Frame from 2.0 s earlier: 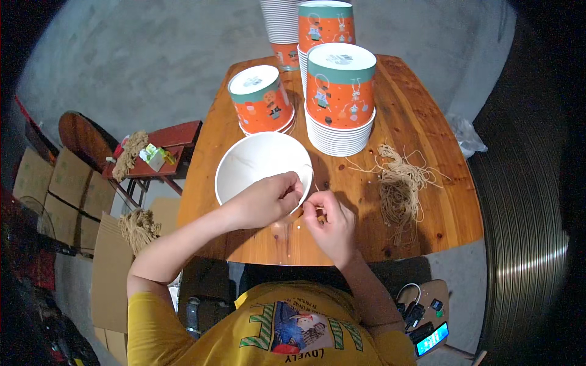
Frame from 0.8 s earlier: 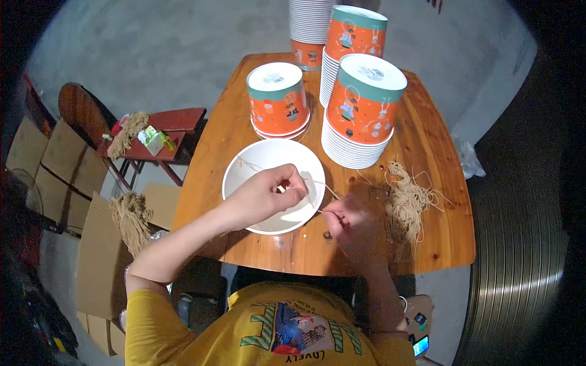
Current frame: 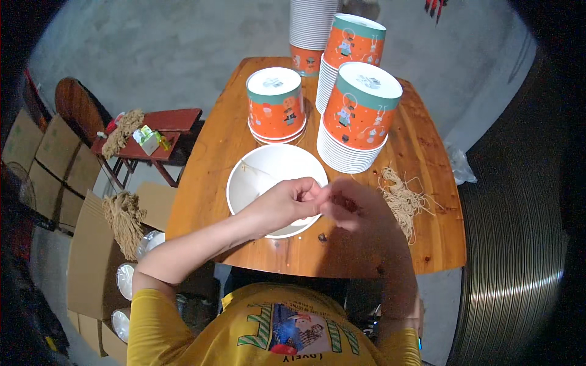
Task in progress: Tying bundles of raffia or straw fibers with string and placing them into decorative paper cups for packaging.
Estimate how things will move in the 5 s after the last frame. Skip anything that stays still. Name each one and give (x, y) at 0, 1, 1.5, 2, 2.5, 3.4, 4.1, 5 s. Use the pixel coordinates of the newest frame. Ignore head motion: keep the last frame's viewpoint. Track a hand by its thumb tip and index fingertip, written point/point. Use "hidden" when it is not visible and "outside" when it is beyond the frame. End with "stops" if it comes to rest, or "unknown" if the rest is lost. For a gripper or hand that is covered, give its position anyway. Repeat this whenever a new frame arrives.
left hand: (326, 206)/(321, 208) (326, 202)/(325, 206) (316, 209)/(319, 198) (312, 204)/(313, 191) (314, 206)/(307, 204) (318, 204)/(318, 193) (321, 204)/(319, 187) (318, 212)/(319, 194)
right hand: (326, 212)/(325, 205) (323, 216)/(331, 214) (333, 209)/(337, 202) (322, 208)/(332, 205) (325, 204)/(332, 205) (330, 206)/(336, 209) (333, 211)/(335, 207) (329, 209)/(331, 209)

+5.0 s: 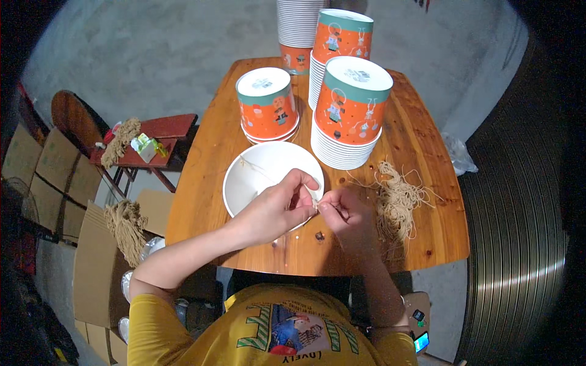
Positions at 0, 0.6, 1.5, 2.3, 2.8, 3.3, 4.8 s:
orange paper bucket with teal band: (273, 185) (273, 185) (269, 185) (296, 183) (297, 185) (257, 225) (266, 97)
piece of tan twine: (314, 203) (312, 208) (314, 202) (311, 164) (302, 185) hidden hidden
left hand: (310, 210)/(310, 191) (298, 209)/(298, 207) (295, 227)/(286, 213) (286, 212)/(280, 214) (286, 233)/(285, 226) (252, 176)/(257, 172) (339, 164)/(325, 127)
right hand: (322, 206)/(324, 206) (324, 208)/(326, 208) (333, 221)/(331, 210) (305, 181)/(307, 178) (308, 180)/(312, 179) (311, 211)/(310, 199) (361, 81)/(367, 76)

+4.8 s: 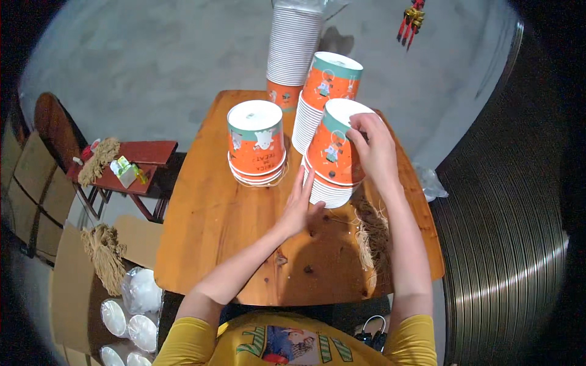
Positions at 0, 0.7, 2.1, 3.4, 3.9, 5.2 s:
orange paper bucket with teal band: (341, 143) (359, 172) (298, 211) (291, 213) stops
piece of tan twine: hidden hidden (413, 160) (364, 259) (355, 255) (316, 261)
left hand: (324, 203)/(313, 169) (339, 219)/(339, 196) (331, 228)/(332, 206) (354, 268)/(351, 264) (347, 265)/(345, 264) (311, 267)/(307, 263)
right hand: (353, 130)/(359, 126) (414, 201)/(409, 198) (420, 152)/(418, 156) (379, 213)/(383, 226) (375, 216)/(379, 228) (316, 262)/(320, 262)

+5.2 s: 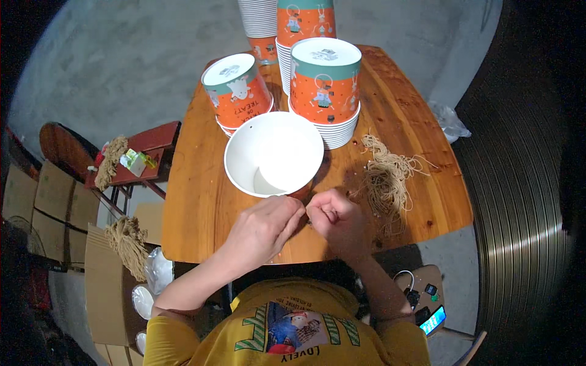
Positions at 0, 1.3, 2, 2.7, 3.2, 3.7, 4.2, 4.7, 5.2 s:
piece of tan twine: (307, 209) (301, 195) (310, 182) (316, 181) (327, 185) (322, 185) stops
left hand: (299, 215)/(293, 211) (288, 190)/(292, 175) (296, 161)/(292, 164) (308, 161)/(312, 166) (317, 168)/(316, 170) (321, 168)/(320, 173) (323, 172)/(323, 171) (318, 179)/(320, 163) (319, 175)/(315, 158)
right hand: (309, 211)/(313, 209) (308, 189)/(314, 189) (315, 185)/(320, 177) (326, 179)/(322, 162) (322, 156)/(316, 151) (330, 173)/(331, 167) (316, 184)/(323, 184) (332, 174)/(336, 173) (326, 175)/(330, 175)

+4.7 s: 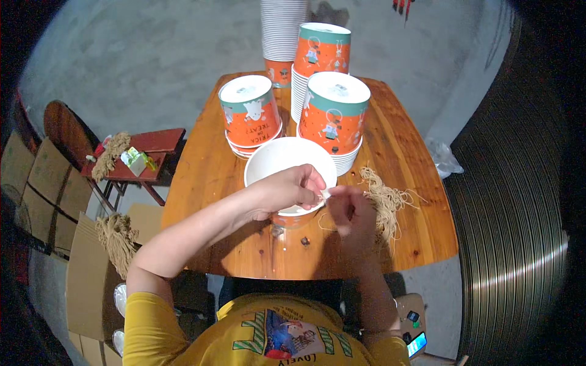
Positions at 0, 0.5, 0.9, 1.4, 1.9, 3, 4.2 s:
piece of tan twine: (321, 210) (322, 208) (322, 209) (320, 210) (320, 204) (319, 195) (321, 212)
left hand: (318, 204)/(321, 190) (319, 201)/(318, 185) (319, 203)/(323, 187) (313, 200)/(311, 196) (312, 200)/(312, 193) (317, 200)/(316, 177) (309, 203)/(311, 199)

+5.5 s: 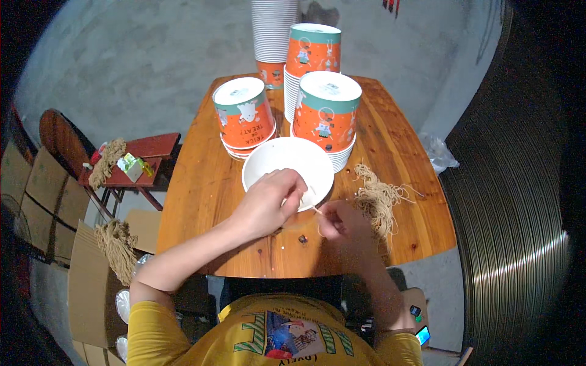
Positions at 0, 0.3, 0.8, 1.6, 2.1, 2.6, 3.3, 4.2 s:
orange paper bucket with teal band: (287, 178) (288, 178) (294, 178) (295, 182) (302, 190) (260, 186) stops
piece of tan twine: (317, 210) (319, 206) (301, 189) (292, 192) (291, 179) (292, 165) (311, 178) (307, 180)
left hand: (301, 195)/(298, 192) (292, 217)/(289, 210) (301, 198)/(292, 200) (286, 222)/(287, 216) (261, 212)/(263, 207) (216, 183)/(229, 173) (321, 222)/(325, 227) (315, 227)/(302, 232)
right hand: (324, 222)/(325, 213) (336, 197)/(337, 189) (310, 186)/(310, 185) (311, 171)/(312, 170) (314, 157)/(313, 157) (359, 151)/(351, 152) (349, 167)/(342, 170) (314, 225)/(309, 217)

